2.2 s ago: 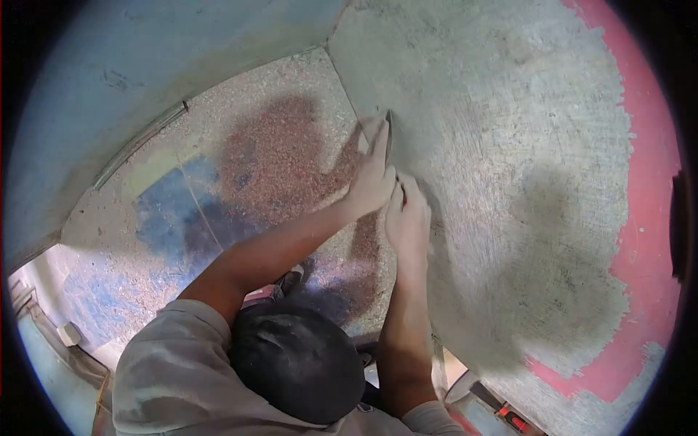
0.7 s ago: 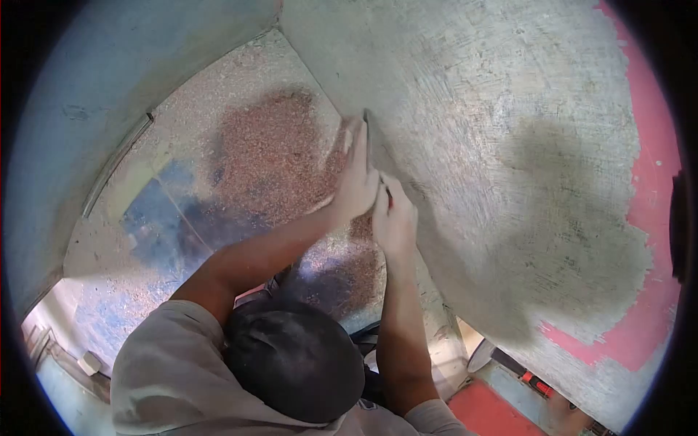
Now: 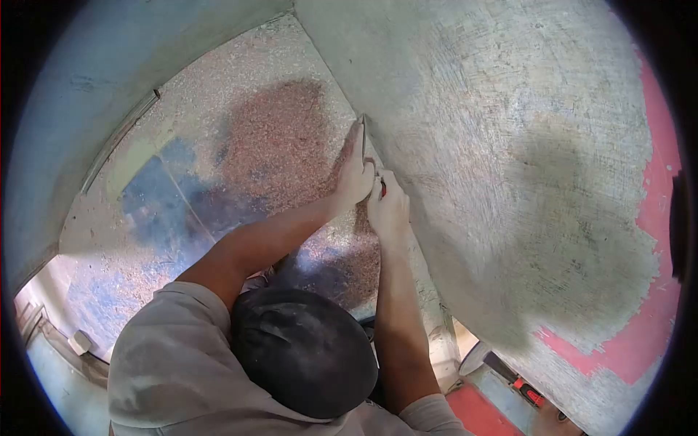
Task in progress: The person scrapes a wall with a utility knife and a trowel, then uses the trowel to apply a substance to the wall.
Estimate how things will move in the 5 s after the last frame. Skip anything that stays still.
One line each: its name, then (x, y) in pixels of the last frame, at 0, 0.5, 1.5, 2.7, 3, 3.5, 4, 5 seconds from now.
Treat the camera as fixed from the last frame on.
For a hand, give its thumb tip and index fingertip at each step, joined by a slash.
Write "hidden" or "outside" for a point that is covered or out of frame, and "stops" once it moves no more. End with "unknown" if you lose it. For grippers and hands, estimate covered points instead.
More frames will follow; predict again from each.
pointed trowel with red and black handle: (369, 162) (389, 188) (409, 220) (386, 190) (394, 203) (401, 218) (403, 219) (442, 233)
left hand: (368, 166)/(363, 124) (382, 189)/(383, 146) (400, 219)/(400, 171) (386, 195)/(378, 158) (396, 206)/(385, 170) (400, 212)/(393, 176) (400, 212)/(393, 180) (441, 231)/(428, 191)
right hand: (380, 180)/(380, 172) (392, 200)/(392, 190) (411, 242)/(413, 233) (398, 211)/(397, 204) (408, 220)/(407, 201) (417, 234)/(409, 219) (419, 236)/(411, 222) (465, 262)/(456, 247)

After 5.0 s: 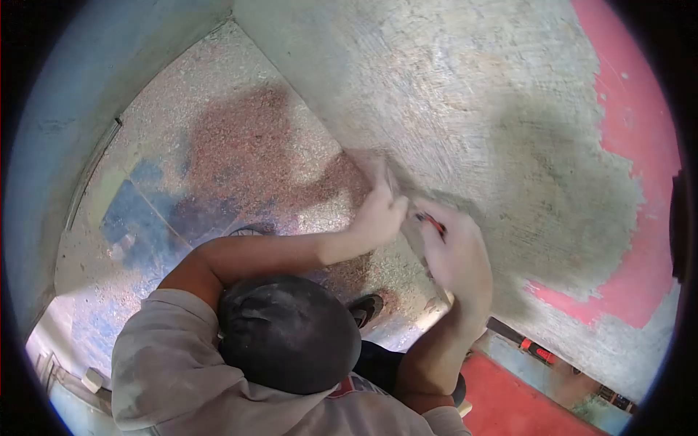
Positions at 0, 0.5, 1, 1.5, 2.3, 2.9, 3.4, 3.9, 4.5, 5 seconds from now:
pointed trowel with red and black handle: (400, 199) (420, 213) (433, 213) (414, 231) (427, 223) (467, 180) (442, 215) (518, 272) (483, 293) (489, 307)
left hand: (401, 198)/(383, 162) (435, 221)/(401, 165) (446, 241)/(432, 167) (423, 242)/(423, 200) (435, 221)/(433, 181) (469, 160)/(483, 101) (442, 214)/(453, 163) (535, 291)/(562, 250) (496, 272)/(499, 262) (510, 283)/(506, 286)
right hand: (426, 223)/(415, 210) (453, 250)/(451, 225) (426, 256)/(426, 233) (415, 252)/(406, 243) (427, 246)/(420, 230) (473, 204)/(460, 182) (437, 238)/(439, 213) (465, 280)/(500, 255) (494, 299)/(486, 288) (512, 311)/(502, 304)

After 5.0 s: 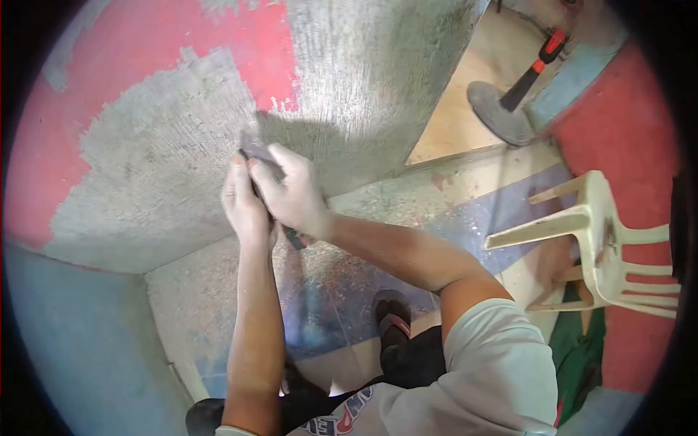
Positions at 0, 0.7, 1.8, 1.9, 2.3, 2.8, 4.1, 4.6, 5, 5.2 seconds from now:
pointed trowel with red and black handle: (266, 183) (284, 157) (284, 183) (288, 183) (289, 184) (287, 182) (283, 175) (272, 161) (263, 162) (265, 159)
left hand: (238, 160)/(259, 153) (259, 133)/(277, 136) (267, 156)/(276, 151) (270, 155)/(278, 149) (268, 155)/(276, 149) (265, 147)/(275, 145) (258, 136)/(266, 124) (248, 118)/(245, 98) (236, 116)/(229, 94) (239, 112)/(238, 92)
right hand: (255, 160)/(264, 165) (271, 120)/(276, 130) (275, 144)/(279, 158) (278, 141)/(279, 154) (278, 144)/(280, 156) (271, 132)/(276, 147) (265, 115)/(268, 136) (254, 98)/(258, 117) (248, 95)/(253, 119) (249, 89)/(249, 113)

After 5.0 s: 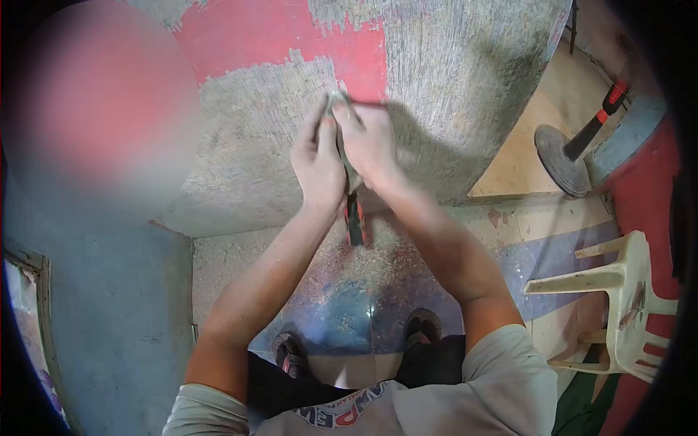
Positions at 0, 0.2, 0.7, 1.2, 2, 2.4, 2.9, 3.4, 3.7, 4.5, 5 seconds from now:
pointed trowel with red and black handle: (346, 163) (348, 161) (354, 178) (338, 183) (321, 181) (319, 180) (293, 156) (331, 180) (332, 188) (366, 170) (369, 184)
left hand: (330, 119)/(325, 98) (333, 117)/(333, 98) (338, 135)/(335, 118) (319, 143)/(316, 129) (303, 137)/(302, 123) (300, 140)/(299, 126) (271, 111)/(272, 97) (316, 149)/(329, 155) (314, 157)/(326, 163) (351, 148)/(371, 150) (358, 174)/(370, 172)
right hand: (343, 103)/(343, 124) (345, 99)/(340, 119) (348, 120)/(345, 142) (326, 124)/(328, 145) (311, 121)/(316, 141) (307, 123)/(313, 142) (280, 95)/(291, 120) (321, 135)/(329, 149) (318, 146)/(329, 161) (368, 163)/(363, 175) (372, 171)/(365, 177)

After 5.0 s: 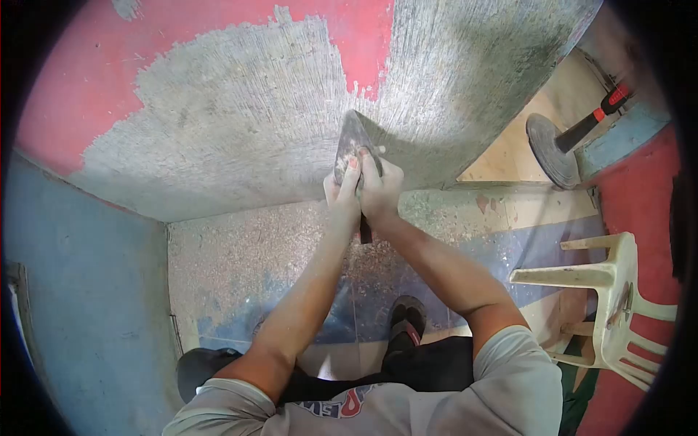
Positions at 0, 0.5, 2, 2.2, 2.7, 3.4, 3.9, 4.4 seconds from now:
pointed trowel with red and black handle: (358, 167) (360, 160) (359, 166) (356, 139) (355, 131) (355, 140) (349, 114) (346, 141)
left hand: (346, 155)/(359, 153) (349, 141)/(360, 140) (346, 143)/(354, 139) (345, 112)/(356, 109) (344, 105)/(356, 101) (343, 111)/(356, 111) (336, 88)/(350, 91) (342, 103)/(366, 115)
right hand: (362, 153)/(354, 158) (367, 136)/(354, 141) (363, 141)/(351, 143) (361, 109)/(346, 116) (362, 99)/(345, 100) (360, 110)/(345, 108) (354, 81)/(338, 86) (361, 100)/(345, 108)

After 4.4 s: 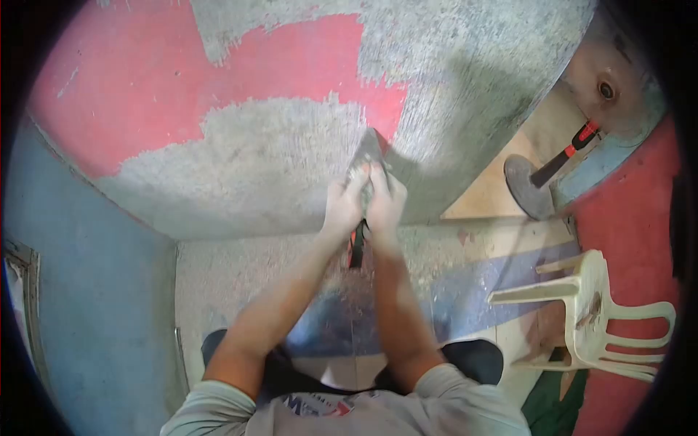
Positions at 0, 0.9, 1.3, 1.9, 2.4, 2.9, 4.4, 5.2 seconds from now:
pointed trowel with red and black handle: (365, 191) (355, 196) (358, 195) (363, 167) (362, 176) (365, 182) (352, 156) (358, 148)
left hand: (365, 165)/(379, 173) (350, 179)/(356, 177) (352, 178)/(359, 174) (356, 143)/(366, 143) (358, 156)/(367, 153) (362, 160)/(365, 152) (347, 133)/(360, 132) (355, 123)/(366, 130)
right hand: (377, 164)/(364, 166) (366, 173)/(355, 175) (369, 172)/(359, 173) (378, 140)/(364, 143) (375, 150)/(363, 150) (378, 150)/(363, 150) (365, 131)/(352, 132) (371, 121)/(358, 129)

